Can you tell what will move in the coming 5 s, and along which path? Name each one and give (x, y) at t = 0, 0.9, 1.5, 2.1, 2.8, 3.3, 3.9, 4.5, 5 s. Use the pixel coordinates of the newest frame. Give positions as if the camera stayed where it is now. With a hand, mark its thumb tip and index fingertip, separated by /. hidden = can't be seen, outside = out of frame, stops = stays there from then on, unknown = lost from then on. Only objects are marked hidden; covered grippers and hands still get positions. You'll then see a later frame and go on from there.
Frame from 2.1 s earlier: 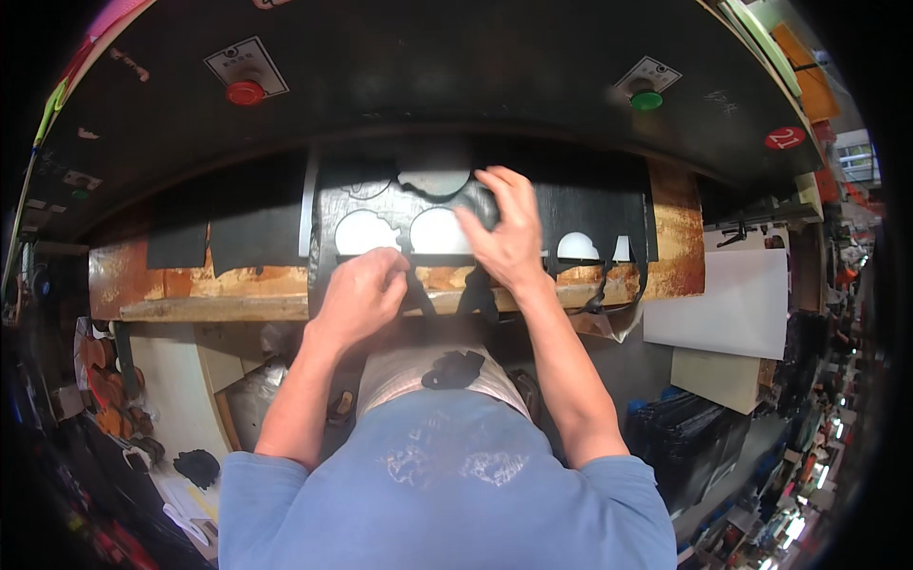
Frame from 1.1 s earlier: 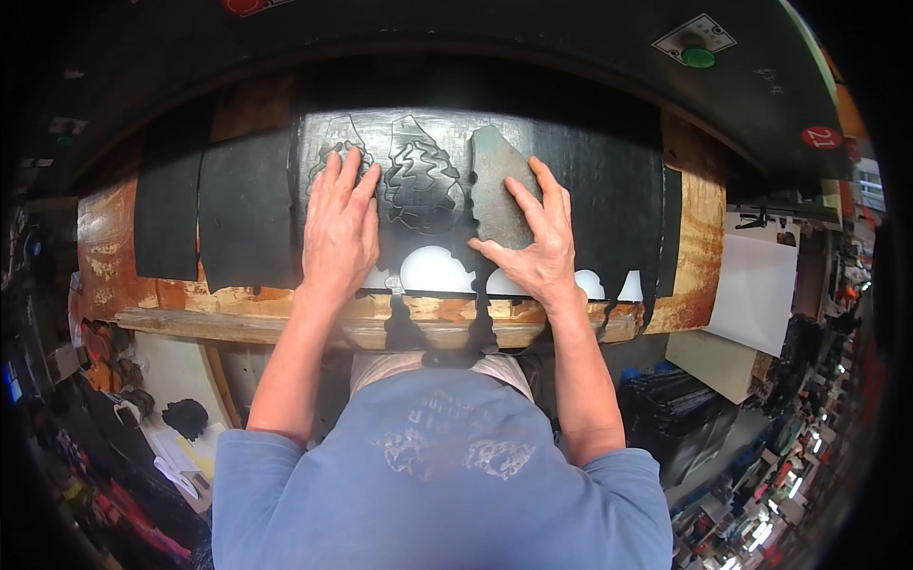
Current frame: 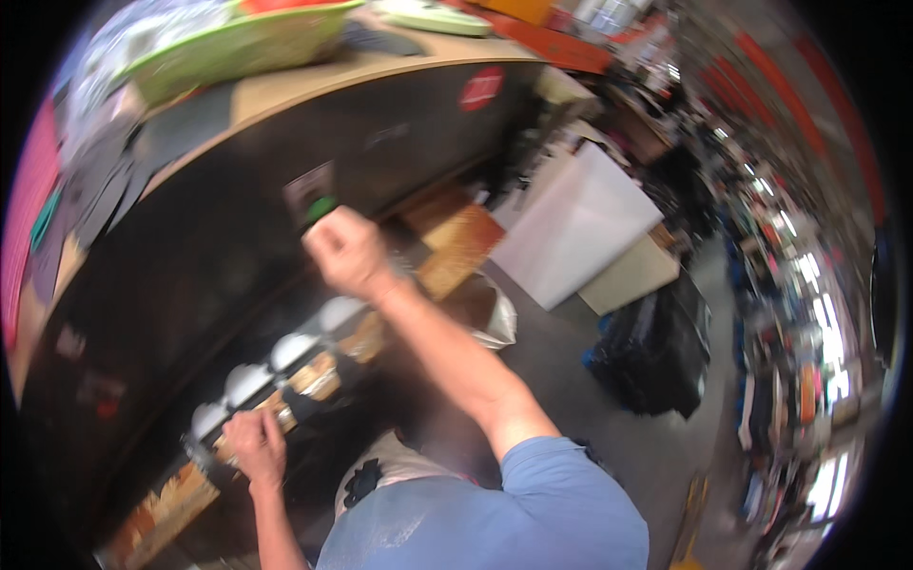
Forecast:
grey metal cutting die: hidden hidden (282, 386) (303, 369) (336, 351) (331, 354) (327, 354) (332, 364) hidden
glossy black leather sheet: (278, 363) (299, 352) (316, 389) (316, 389) (316, 389) (316, 389) (316, 389) (316, 389) (329, 396)
wooden sliding press table: (292, 399) (353, 377) (338, 446) (338, 446) (338, 446) (338, 446) (338, 446) (352, 461) (358, 444)
left hand: (264, 412)/(265, 419) (242, 399)/(240, 407) (248, 399)/(243, 371) (278, 416)/(260, 386) (264, 416)/(247, 384) (253, 420)/(238, 388) (252, 417)/(238, 390) (352, 448)/(350, 445) (334, 433)/(333, 433)
right hand: (315, 234)/(324, 243) (329, 325)/(337, 329) (286, 417)/(268, 360) (316, 414)/(302, 356) (348, 388)/(330, 344) (355, 358)/(351, 309) (354, 389)/(336, 343) (361, 333)/(362, 308) (403, 356)/(406, 356)

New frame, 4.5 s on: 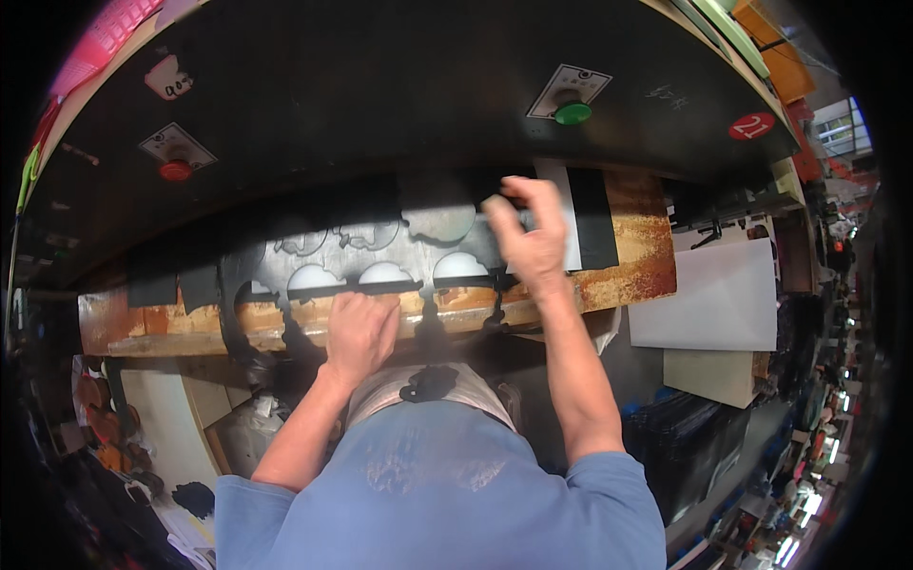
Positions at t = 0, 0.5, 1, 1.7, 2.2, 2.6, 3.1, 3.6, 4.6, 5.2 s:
grey metal cutting die: (438, 211) hidden hidden (427, 248) (499, 225) (493, 223) (508, 222) (508, 222) (508, 222) (508, 231)
glossy black leather sheet: (371, 245) (413, 259) (411, 251) (387, 269) (387, 269) (387, 269) (387, 269) (387, 269) (387, 269) (369, 264)
wooden sliding press table: (385, 313) (404, 302) (392, 286) (400, 352) (400, 352) (400, 352) (385, 342) (382, 331) (374, 345) (330, 361)
left hand: (395, 307)/(395, 302) (389, 281)/(388, 279) (391, 270)/(383, 274) (384, 268)/(381, 241) (384, 267)/(382, 237) (382, 264)/(380, 236) (413, 352)/(406, 358) (410, 328)/(398, 336) (426, 342)/(412, 346) (424, 278)/(411, 236)
right hand: (487, 201)/(504, 179) (510, 254)/(513, 256) (504, 246)/(506, 247) (403, 280)/(432, 225) (480, 267)/(502, 215) (478, 266)/(497, 213) (556, 201)/(559, 202) (521, 286)/(524, 287) (532, 266)/(543, 258) (502, 259)/(525, 213)

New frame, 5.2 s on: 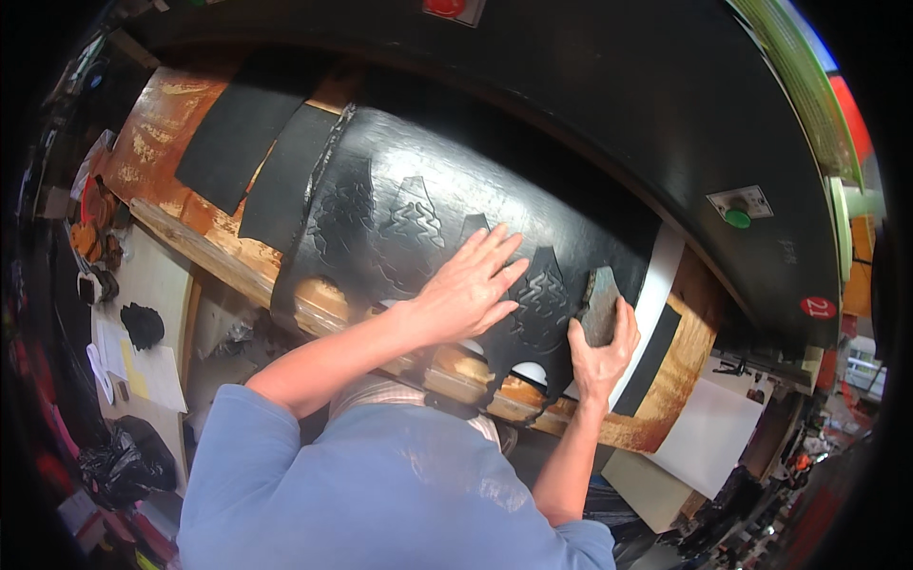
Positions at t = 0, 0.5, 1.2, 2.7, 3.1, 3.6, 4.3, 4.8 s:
grey metal cutting die: (599, 306) (617, 282) (528, 245) (450, 197) (449, 193) (446, 184) hidden hidden
glossy black leather sheet: (456, 249) (457, 273) (455, 282) (475, 287) (475, 287) (475, 287) (472, 296) (453, 285)
wooden sliding press table: (407, 342) (407, 342) (407, 342) (407, 342) (407, 342) (405, 329) (428, 350) (403, 349)
left hand: (512, 309)/(525, 267) (503, 366)/(523, 328) (391, 204)/(382, 167) (423, 257)/(417, 191) (414, 248)/(413, 190) (439, 365)/(432, 367) (440, 339)/(436, 342) (442, 335)/(437, 337)
right hand: (577, 325)/(621, 300) (598, 307)/(637, 268) (511, 267)/(556, 213) (476, 211)/(484, 175) (484, 205)/(493, 175) (539, 269)/(540, 261) (596, 345)/(589, 351) (588, 343)/(585, 346)

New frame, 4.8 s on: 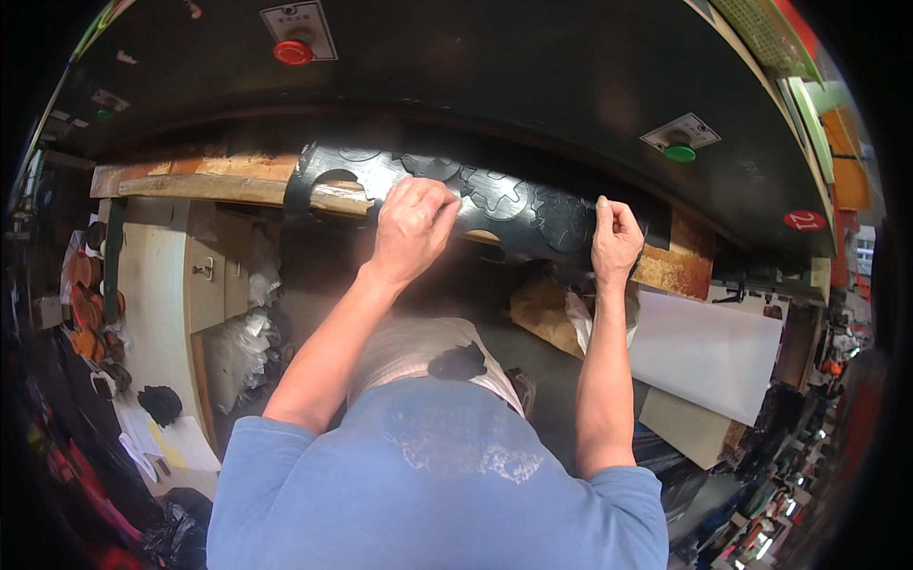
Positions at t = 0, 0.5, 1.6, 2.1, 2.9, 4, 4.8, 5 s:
grey metal cutting die: hidden hidden (490, 90) (484, 83) (471, 102) (471, 102) (548, 97) (545, 122)
glossy black leather sheet: (449, 202) (471, 204) (470, 200) (470, 200) (470, 200) (464, 195) (479, 155) (479, 155)
wooden sliding press table: (414, 221) (405, 208) (400, 186) (400, 186) (430, 213) (413, 207) (421, 210) (421, 210)
left hand: (452, 204)/(448, 200) (439, 222)/(439, 208) (382, 113)/(387, 73) (382, 113)/(389, 76) (448, 215)/(453, 205) (437, 219)/(449, 204) (430, 115)/(436, 87) (429, 115)/(436, 87)
right hand: (599, 198)/(597, 207) (480, 134)/(497, 110) (468, 122)/(489, 81) (454, 116)/(495, 73) (654, 109)/(648, 117) (564, 170)/(568, 170) (519, 112)/(561, 83) (517, 140)/(558, 112)

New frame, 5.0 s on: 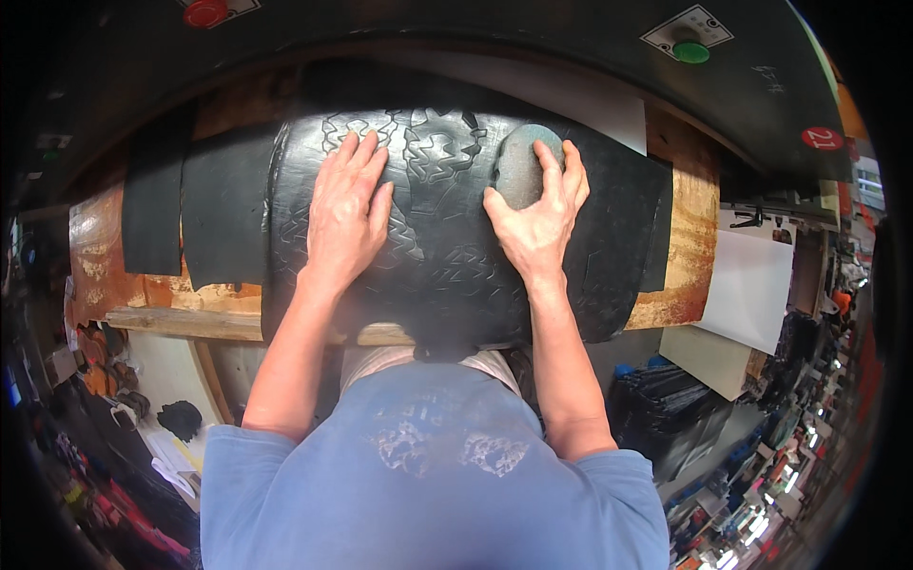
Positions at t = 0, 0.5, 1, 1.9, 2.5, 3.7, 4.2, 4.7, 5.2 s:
grey metal cutting die: (525, 171) (514, 162) (502, 177) (502, 177) (502, 177) (547, 169) (554, 182) (554, 206) hidden
glossy black leather sheet: (449, 228) (449, 228) (457, 243) (464, 249) (453, 245) (439, 225) (439, 225) (435, 243) (446, 241)
wooden sliding press table: (402, 313) (402, 313) (417, 310) (435, 303) (430, 304) (422, 314) (422, 314) (418, 296) (431, 275)
left hand: (384, 186)/(382, 150) (376, 189)/(381, 159) (446, 310)/(447, 311) (445, 282)/(439, 280) (431, 293)/(436, 286) (392, 181)/(399, 150) (380, 254)/(387, 249) (435, 304)/(432, 306) (440, 280)/(432, 284)
right hand: (494, 194)/(540, 147) (483, 189)/(516, 143) (581, 172)/(598, 168) (631, 265)/(636, 255) (627, 267)/(641, 259) (515, 188)/(551, 148) (527, 244)/(571, 183) (615, 211)/(636, 202) (631, 257)/(632, 256)

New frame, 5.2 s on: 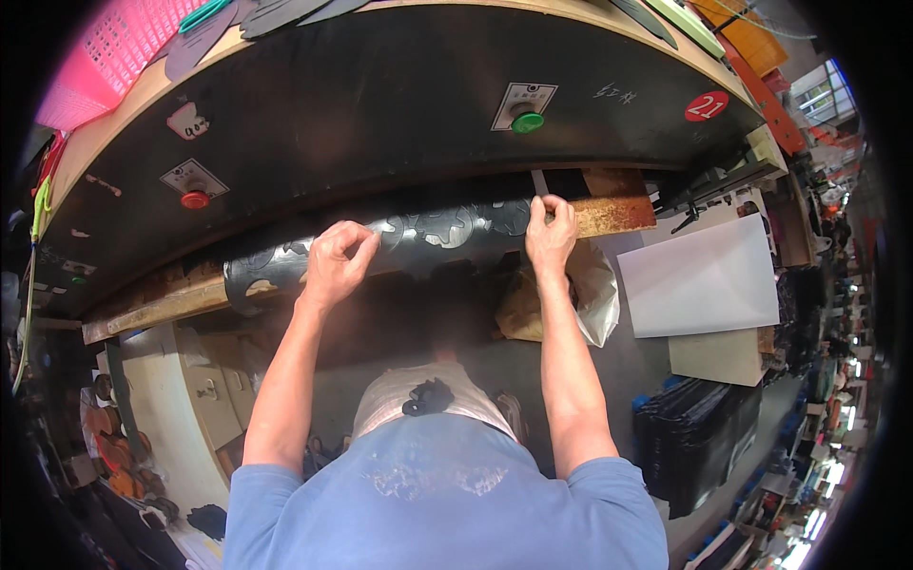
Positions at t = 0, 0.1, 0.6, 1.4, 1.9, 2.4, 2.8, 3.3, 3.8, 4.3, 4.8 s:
grey metal cutting die: hidden hidden hidden (438, 204) (506, 189) (505, 200) (505, 197) (494, 201) (491, 197) (490, 191) (502, 199)
glossy black leather sheet: (392, 239) (395, 234) (391, 233) (398, 268) stops
wooden sliding press table: (378, 256) (381, 251) (380, 253) (407, 342) stops
left hand: (375, 237)/(369, 242) (374, 236)/(369, 241) (369, 238)/(365, 241) (387, 223)/(389, 195) (392, 224)/(395, 196) (392, 222)/(393, 196) (356, 220)/(355, 195) (336, 228)/(335, 203) (334, 229)/(336, 203) (344, 227)/(343, 204) (344, 227)/(345, 206)
right hand: (539, 194)/(543, 196) (538, 199)/(540, 202) (533, 203)/(534, 201) (417, 222)/(450, 181) (494, 209)/(516, 165) (492, 225)/(503, 190) (491, 224)/(500, 191) (535, 185)/(537, 169) (485, 209)/(510, 170) (515, 211)/(478, 173) (476, 228)/(513, 185)

